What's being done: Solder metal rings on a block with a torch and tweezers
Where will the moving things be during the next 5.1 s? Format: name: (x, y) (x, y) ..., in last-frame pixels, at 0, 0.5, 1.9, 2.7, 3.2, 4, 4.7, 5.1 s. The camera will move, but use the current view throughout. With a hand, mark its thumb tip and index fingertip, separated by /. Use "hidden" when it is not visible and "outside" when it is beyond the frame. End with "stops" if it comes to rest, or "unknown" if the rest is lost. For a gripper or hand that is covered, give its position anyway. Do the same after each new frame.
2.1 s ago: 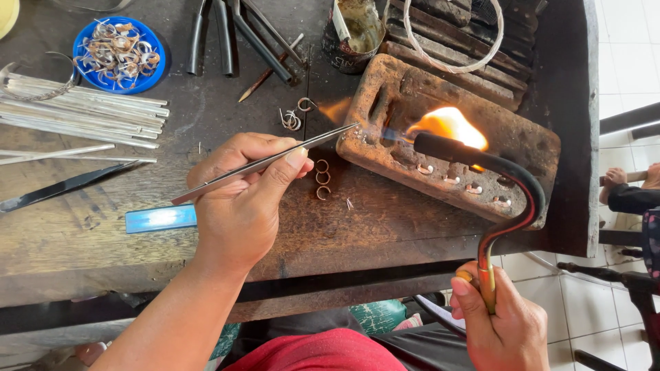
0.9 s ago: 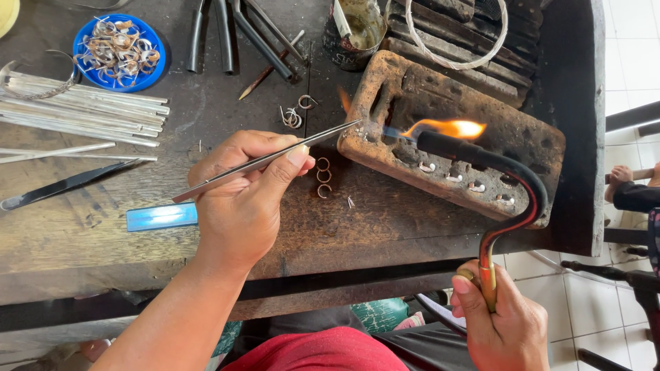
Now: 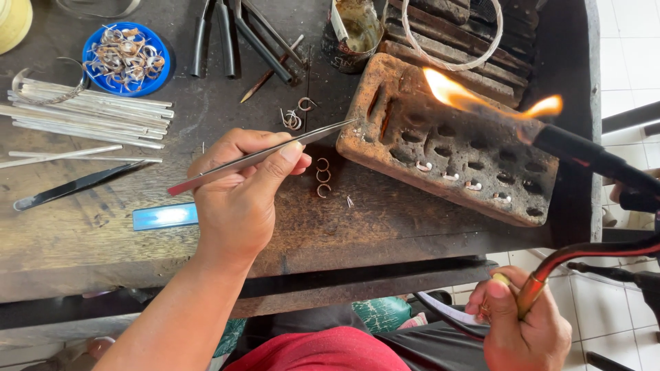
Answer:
long steel tweezers: (262, 156) (250, 51) (319, 102) (308, 184) (310, 177) (324, 187) stops
gas torch with curved neck: (619, 206) outside (615, 235) (554, 210) (576, 212) (585, 221) (570, 221) (576, 222)
left hand: (295, 151)/(287, 149) (316, 40)/(320, 69) (359, 96)/(357, 101) (333, 175)/(334, 174) (336, 168)/(336, 171) (353, 173)/(347, 177) stops
right hand: (498, 275)/(488, 279) (525, 292)/(512, 298) (508, 300)/(495, 311) (489, 294)/(485, 296) (511, 295)/(513, 298) (518, 301)/(518, 295) (508, 299)/(512, 300) (512, 300)/(512, 298)

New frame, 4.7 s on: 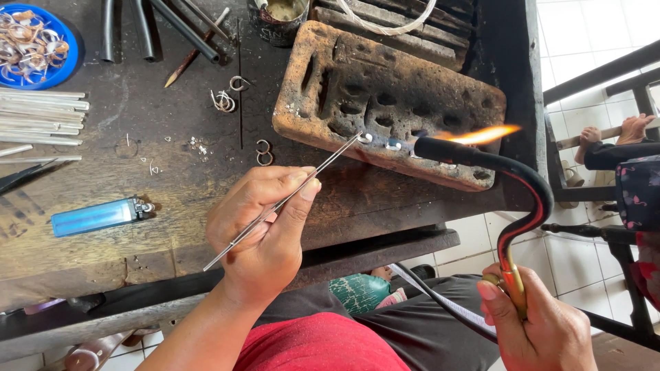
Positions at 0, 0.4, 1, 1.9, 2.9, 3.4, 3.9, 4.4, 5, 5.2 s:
gas torch with curved neck: (542, 202) (548, 203) (549, 205) (539, 205) (533, 205) (542, 205) (624, 213) (538, 209) (545, 207) (549, 209)
right hand: (488, 287)/(491, 286) (491, 287)/(491, 285) (489, 290)/(490, 287) (486, 287)/(488, 287) (483, 287)/(485, 287) (485, 286)/(486, 283) (537, 291)/(544, 279) (519, 290)/(525, 270) (505, 287)/(510, 273) (502, 288)/(505, 273)

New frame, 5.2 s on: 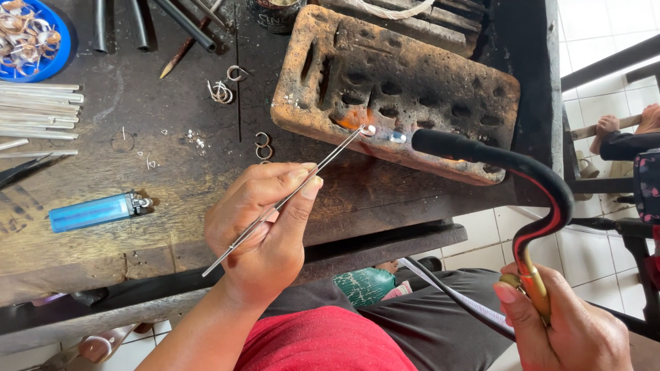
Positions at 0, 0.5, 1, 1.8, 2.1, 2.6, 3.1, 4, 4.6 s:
gas torch with curved neck: (561, 204) (565, 204) (559, 202) (567, 202) (569, 202) (590, 203) (581, 203) (576, 203) (572, 202)
right hand: (508, 286)/(512, 271) (505, 287)/(507, 275) (501, 283)/(503, 276) (502, 285)/(504, 274) (500, 285)/(502, 275) (505, 283)/(507, 275) (500, 285)/(502, 275) stops

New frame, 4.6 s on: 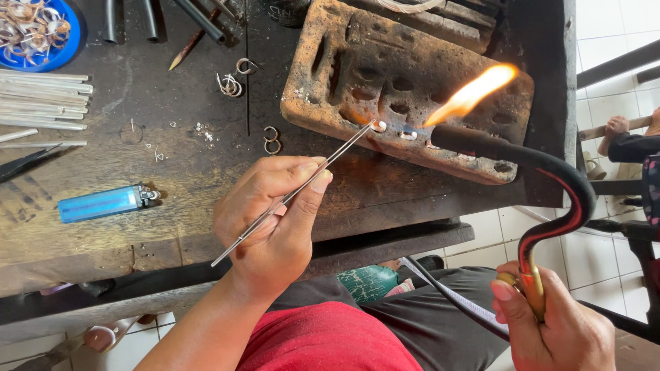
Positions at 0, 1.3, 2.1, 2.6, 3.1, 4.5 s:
gas torch with curved neck: (582, 201) (584, 202) (579, 203) (578, 204) (579, 204) (644, 199)
right hand: (504, 285)/(505, 277) (506, 286)/(506, 275) (504, 285)/(505, 277) (505, 288)/(507, 277) (504, 284)/(504, 278) (519, 278)/(516, 279)

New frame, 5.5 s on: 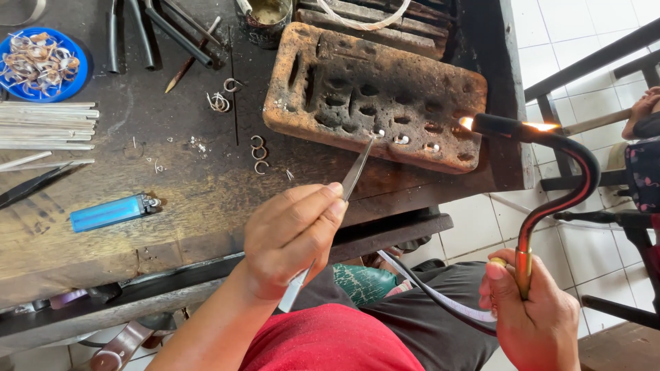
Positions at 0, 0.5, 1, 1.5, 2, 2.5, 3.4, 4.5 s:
long steel tweezers: (330, 220) (344, 223) (102, 166) (105, 113) (112, 115) (135, 126) (173, 136) (166, 147)
gas torch with curved neck: (588, 175) (591, 170) (550, 154) (540, 169) (542, 167) (555, 170) (568, 164) (552, 173)
small open silver ring: (377, 134) (384, 135) (246, 115) (249, 115) (242, 115) (274, 122) (279, 117) (273, 112)
left hand: (339, 205)/(342, 212) (354, 210)/(354, 219) (151, 150)/(139, 151) (164, 107)/(157, 115) (174, 112)/(164, 117) (181, 107)/(168, 110) (209, 142)/(201, 132) (207, 140)/(196, 132)
right hand: (495, 261)/(488, 268) (494, 255)/(488, 258) (465, 222)/(457, 229) (479, 219)/(472, 226) (481, 221)/(474, 226) (490, 222)/(483, 228) (479, 221)/(472, 228) (482, 220)/(476, 229)

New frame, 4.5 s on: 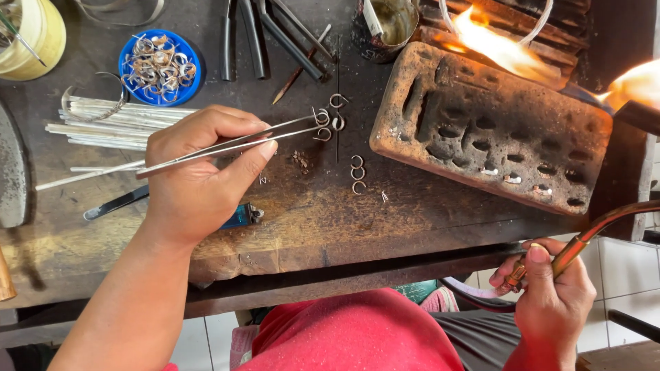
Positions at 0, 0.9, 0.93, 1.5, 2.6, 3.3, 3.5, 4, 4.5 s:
long steel tweezers: (231, 146) (237, 148) (237, 145) (246, 138) (231, 145) (256, 226) (278, 232) (268, 214) (266, 207)
gas torch with curved neck: (634, 208) (650, 202) (655, 201) outside (657, 168) (637, 162) (642, 173) (639, 172) (621, 187)
left hand: (270, 140)/(261, 133) (282, 138)/(270, 132) (281, 136)/(269, 131) (267, 135)/(248, 129) (272, 128)/(260, 122) (294, 220)/(280, 205) (306, 215)/(299, 213) (296, 200)/(281, 197) (295, 199)/(283, 191)
right hand: (539, 244)/(529, 251) (535, 242)/(525, 248) (535, 243)/(525, 249) (536, 245)/(523, 253) (533, 241)/(522, 253) (524, 250)/(516, 257) (540, 262)/(528, 272) (559, 273)/(552, 289) (545, 283)/(537, 291)

